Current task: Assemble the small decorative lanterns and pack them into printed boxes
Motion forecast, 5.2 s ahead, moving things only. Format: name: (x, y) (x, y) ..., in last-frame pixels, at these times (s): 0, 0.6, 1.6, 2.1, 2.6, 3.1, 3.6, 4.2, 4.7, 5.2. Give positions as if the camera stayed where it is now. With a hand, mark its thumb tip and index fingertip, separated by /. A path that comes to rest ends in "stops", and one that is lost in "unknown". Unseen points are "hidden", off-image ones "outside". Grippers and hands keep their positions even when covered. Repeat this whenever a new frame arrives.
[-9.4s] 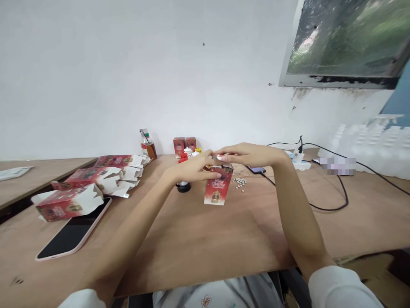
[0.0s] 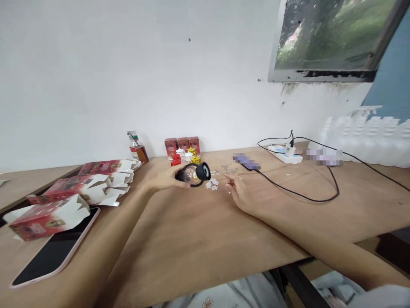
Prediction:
small black lantern: (194, 175) (204, 195) (206, 205) (207, 205) (211, 195) (208, 200) (208, 199) (210, 196) (211, 197) (207, 192)
silver button battery: hidden hidden (214, 209) (215, 208) (219, 198) (212, 203) (212, 202) hidden hidden hidden
left hand: (190, 188)/(193, 170) (205, 206)/(204, 189) (197, 210)/(206, 199) (197, 209)/(205, 199) (197, 202)/(205, 182) (214, 210)/(209, 191) (215, 210)/(210, 192) (216, 206)/(209, 189) (217, 207)/(210, 190) (214, 202)/(208, 186)
right hand: (229, 185)/(224, 178) (219, 200)/(217, 201) (221, 205)/(213, 208) (219, 207)/(215, 208) (216, 207)/(220, 188) (225, 196)/(220, 185) (230, 195)/(227, 196) (225, 193)/(224, 192) (222, 198)/(216, 200) (231, 186)/(227, 187)

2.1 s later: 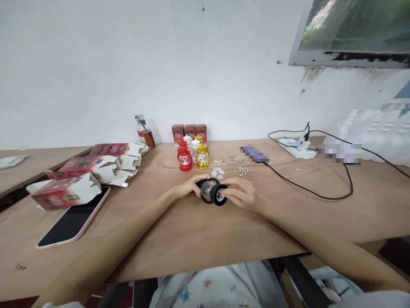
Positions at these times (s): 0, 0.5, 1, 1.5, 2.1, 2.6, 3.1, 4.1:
small black lantern: (212, 192) (216, 183) (214, 187) (214, 186) (216, 184) (216, 185) (213, 180) (213, 180)
silver button battery: (220, 196) (224, 186) (217, 191) (217, 190) hidden hidden hidden hidden
left hand: (202, 195)/(210, 187) (202, 189)/(211, 170) (219, 197)/(215, 179) (220, 197)/(215, 180) (221, 194)/(215, 177) (222, 195)/(216, 178) (219, 190)/(214, 174) (219, 190)/(213, 175)
right hand: (225, 195)/(221, 195) (221, 194)/(227, 177) (231, 185)/(227, 173) (235, 185)/(232, 186) (232, 182)/(231, 181) (228, 186)/(222, 188) (238, 175)/(234, 176) (238, 172)/(236, 175)

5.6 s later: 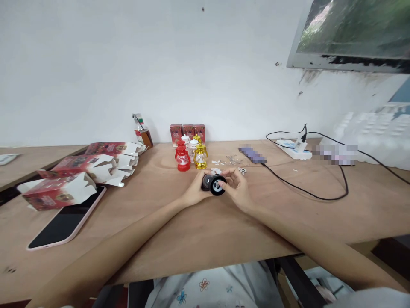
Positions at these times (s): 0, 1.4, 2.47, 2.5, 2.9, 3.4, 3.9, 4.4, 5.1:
small black lantern: (213, 184) (199, 170) (204, 174) (205, 176) (209, 180) stops
white battery cover: hidden hidden (220, 171) (221, 170) (213, 181) (212, 179) (212, 179) (213, 178) (216, 179)
left hand: (219, 193)/(212, 178) (208, 178)/(200, 169) (211, 184)/(203, 173) (212, 185)/(203, 173) (215, 190)/(207, 175) (212, 188)/(206, 174) (212, 188)/(207, 174) stops
right hand: (219, 181)/(223, 176) (225, 177)/(221, 172) (221, 173)/(221, 171) (223, 172)/(224, 169) (216, 189)/(212, 192) (217, 188)/(210, 187) (218, 185)/(211, 186) (218, 187)/(209, 189) (209, 193)/(212, 176)

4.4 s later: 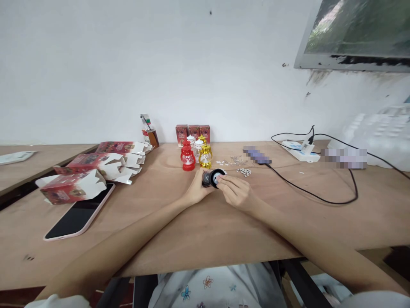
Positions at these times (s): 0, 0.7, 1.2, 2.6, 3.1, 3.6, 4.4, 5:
small black lantern: (213, 179) (215, 179) (216, 179) (200, 166) (202, 167) (205, 171) (208, 175) (210, 176)
white battery cover: (218, 178) (221, 179) (223, 180) (199, 159) (201, 160) (213, 171) (217, 177) (220, 177)
small plastic pull tab: hidden hidden hidden hidden hidden (225, 156) (222, 174) (223, 175)
left hand: (217, 188)/(211, 176) (220, 189)/(214, 175) (219, 190)/(215, 176) (210, 170)/(205, 172) (211, 172)/(206, 172) (206, 179)/(203, 166) (207, 183)/(207, 169) (209, 183)/(208, 169)
right hand: (223, 187)/(214, 189) (214, 192)/(217, 176) (218, 186)/(223, 180) (223, 165)/(223, 165) (222, 165)/(222, 165) (225, 159)/(226, 160) (221, 177)/(221, 175) (226, 177)/(222, 175)

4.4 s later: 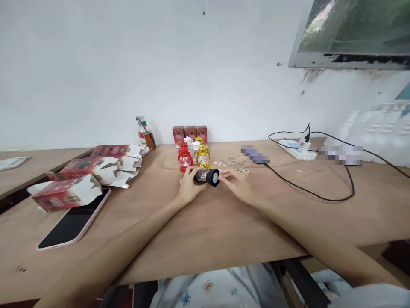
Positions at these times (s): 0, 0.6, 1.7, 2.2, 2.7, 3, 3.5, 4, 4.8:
small plastic pull tab: (220, 175) (220, 176) (221, 179) (224, 198) (225, 199) (225, 200) (224, 200) (219, 188) (221, 178)
right hand: (219, 178)/(219, 176) (223, 178)/(220, 175) (223, 179)/(219, 181) (228, 197)/(223, 200) (225, 200)/(226, 199) (224, 198)/(226, 199) (224, 202)/(225, 201) (218, 188)/(222, 190) (224, 179)/(223, 182)

